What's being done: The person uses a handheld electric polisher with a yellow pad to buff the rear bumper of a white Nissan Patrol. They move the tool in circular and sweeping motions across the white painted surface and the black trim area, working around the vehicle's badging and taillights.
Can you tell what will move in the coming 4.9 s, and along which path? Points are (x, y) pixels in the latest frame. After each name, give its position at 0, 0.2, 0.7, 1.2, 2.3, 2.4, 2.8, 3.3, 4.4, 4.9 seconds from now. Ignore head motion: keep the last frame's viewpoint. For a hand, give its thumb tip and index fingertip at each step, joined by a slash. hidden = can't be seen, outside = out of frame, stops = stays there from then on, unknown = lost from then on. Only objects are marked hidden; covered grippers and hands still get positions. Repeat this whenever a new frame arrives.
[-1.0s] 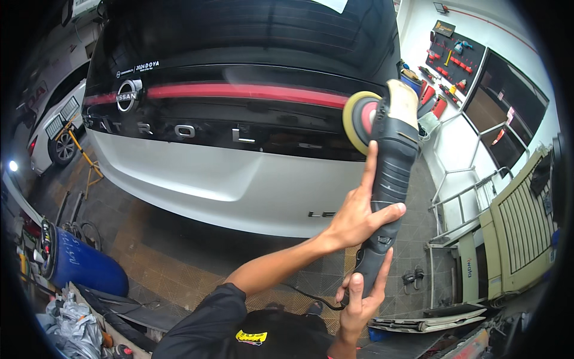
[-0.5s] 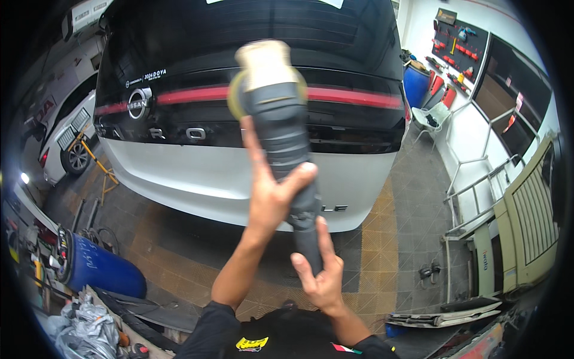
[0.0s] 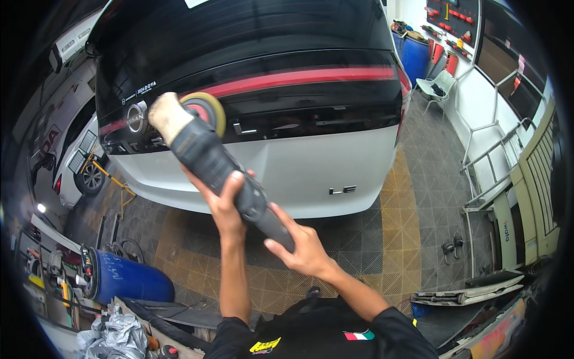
electric polisher with yellow pad: (206, 154) (288, 158) (406, 145) (315, 147) (199, 168) (232, 168) (397, 140) (313, 119) (326, 123) (177, 136)
left hand: (240, 176)/(188, 159) (327, 199)/(260, 165) (418, 197)/(378, 140) (338, 188)/(273, 142) (231, 184)/(183, 175) (266, 200)/(212, 179) (404, 202)/(360, 136) (329, 166)/(262, 123) (331, 182)/(269, 130) (194, 151)/(170, 141)
right hand: (267, 243)/(274, 204) (323, 254)/(330, 235) (399, 244)/(379, 253) (323, 242)/(327, 241) (257, 236)/(274, 232) (281, 252)/(295, 248) (381, 252)/(368, 258) (329, 223)/(344, 225) (325, 230)/(335, 233) (233, 202)/(258, 190)

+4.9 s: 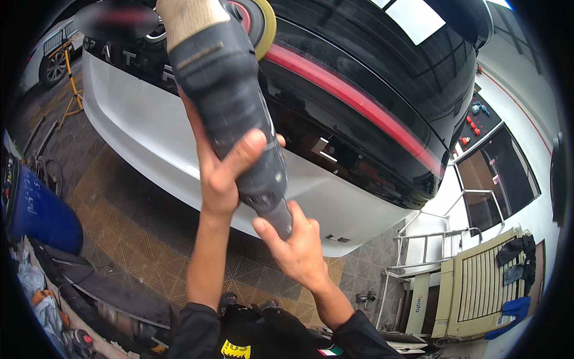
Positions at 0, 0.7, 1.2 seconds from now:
electric polisher with yellow pad: (224, 85) (396, 177) (392, 172)
left hand: (266, 138)/(204, 83) (406, 233)/(350, 159) (405, 229)/(350, 148)
right hand: (254, 221)/(277, 212) (367, 276)/(357, 274) (369, 270)/(351, 259)

